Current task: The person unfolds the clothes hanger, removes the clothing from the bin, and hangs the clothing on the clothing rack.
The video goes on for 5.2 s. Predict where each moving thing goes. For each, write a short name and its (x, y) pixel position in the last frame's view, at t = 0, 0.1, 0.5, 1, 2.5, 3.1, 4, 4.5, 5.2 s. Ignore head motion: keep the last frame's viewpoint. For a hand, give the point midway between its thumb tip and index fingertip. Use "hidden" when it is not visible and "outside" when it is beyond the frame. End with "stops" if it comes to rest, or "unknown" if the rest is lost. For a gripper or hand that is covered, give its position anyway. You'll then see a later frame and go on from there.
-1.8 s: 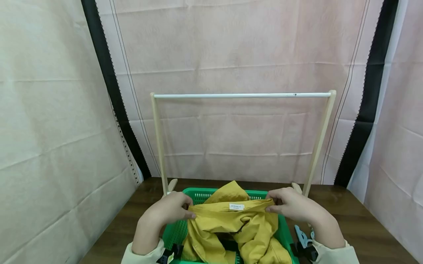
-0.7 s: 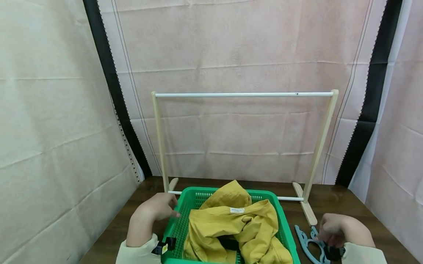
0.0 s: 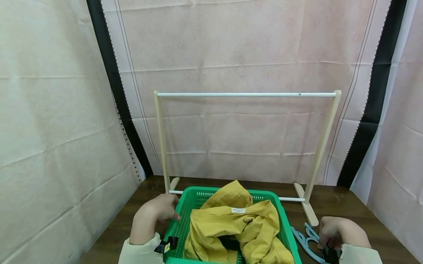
blue folding clothes hanger: (309, 244) (310, 245) (313, 236) (289, 183) (237, 212) (239, 212) (239, 219) stops
left hand: (179, 211) (179, 211) (179, 211) (179, 212) (229, 199) (225, 199) (226, 202) (228, 205) (228, 206)
right hand: (318, 243) (319, 244) (320, 232) (294, 184) (242, 201) (246, 201) (250, 204) (249, 205) (245, 207)

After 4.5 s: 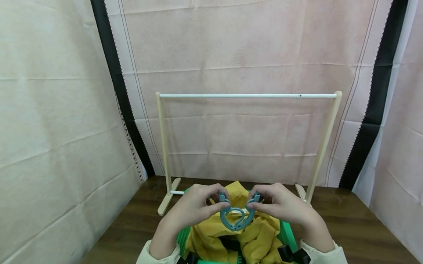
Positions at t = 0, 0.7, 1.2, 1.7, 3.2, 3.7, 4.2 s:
left hand: (227, 204) (227, 205) (225, 206) (225, 205) (217, 204) (218, 214) (219, 218)

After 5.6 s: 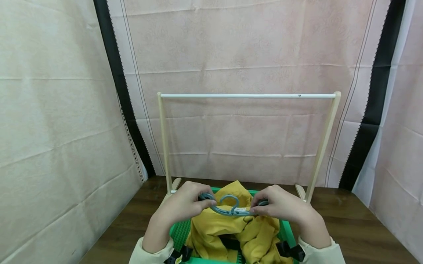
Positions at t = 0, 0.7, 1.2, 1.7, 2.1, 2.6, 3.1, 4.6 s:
blue folding clothes hanger: (233, 210) (233, 210) (231, 208) (232, 208) (232, 208) (233, 207) (235, 198) (234, 185)
left hand: (215, 204) (212, 204) (215, 203) (218, 206) (214, 205) (211, 208) (207, 201) (206, 194)
right hand: (249, 212) (250, 211) (250, 210) (250, 209) (250, 208) (252, 207) (254, 202) (254, 193)

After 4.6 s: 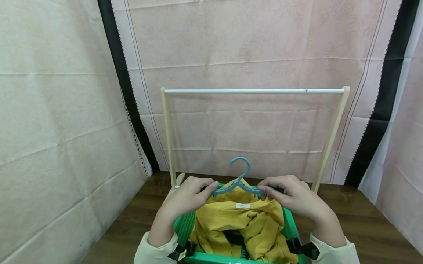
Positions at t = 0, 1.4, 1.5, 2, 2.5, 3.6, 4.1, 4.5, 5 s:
blue folding clothes hanger: (238, 183) (239, 174) (239, 174) (245, 181) (247, 182) (247, 185) (248, 184) (250, 185) (252, 183)
left hand: (210, 191) (216, 187) (216, 188) (223, 189) (224, 193) (216, 194) (215, 193) (212, 187) (201, 176)
right hand: (259, 190) (258, 185) (258, 185) (250, 190) (251, 189) (252, 194) (253, 193) (254, 193) (257, 192)

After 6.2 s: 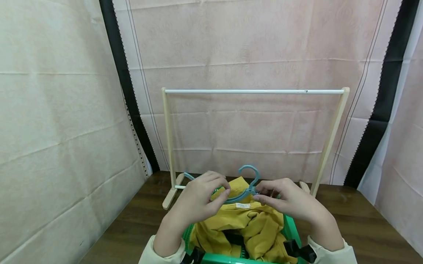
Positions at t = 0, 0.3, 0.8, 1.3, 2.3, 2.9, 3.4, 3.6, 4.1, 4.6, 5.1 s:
blue folding clothes hanger: (250, 191) (245, 193) (242, 198) (243, 196) (245, 191) (247, 190) (246, 185) (243, 183) (239, 180) stops
left hand: (228, 193) (233, 202) (230, 214) (228, 215) (226, 210) (225, 204) (226, 202) (223, 199) (221, 196) (226, 196) (224, 198)
right hand: (253, 199) (250, 203) (246, 206) (248, 203) (251, 200) (253, 197) (255, 196) (259, 194) (265, 193) stops

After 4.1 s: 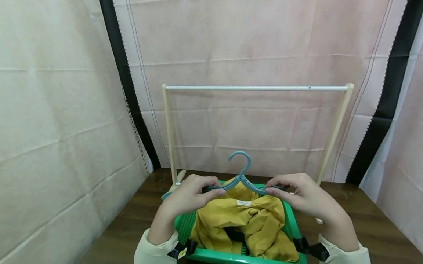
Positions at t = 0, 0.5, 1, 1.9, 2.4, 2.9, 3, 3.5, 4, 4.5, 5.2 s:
blue folding clothes hanger: (240, 178) (239, 180) (237, 180) (239, 178) (236, 178) (231, 175) (230, 173) (235, 180) (239, 180) (234, 173) (254, 189)
left hand: (222, 195) (227, 195) (225, 196) (226, 196) (222, 196) (218, 192) (217, 190) (222, 195) (225, 196) (222, 187) (237, 201)
right hand: (267, 191) (266, 191) (266, 189) (271, 177) (280, 172) (287, 172) (287, 174) (284, 184) (274, 184) (278, 185) (255, 194)

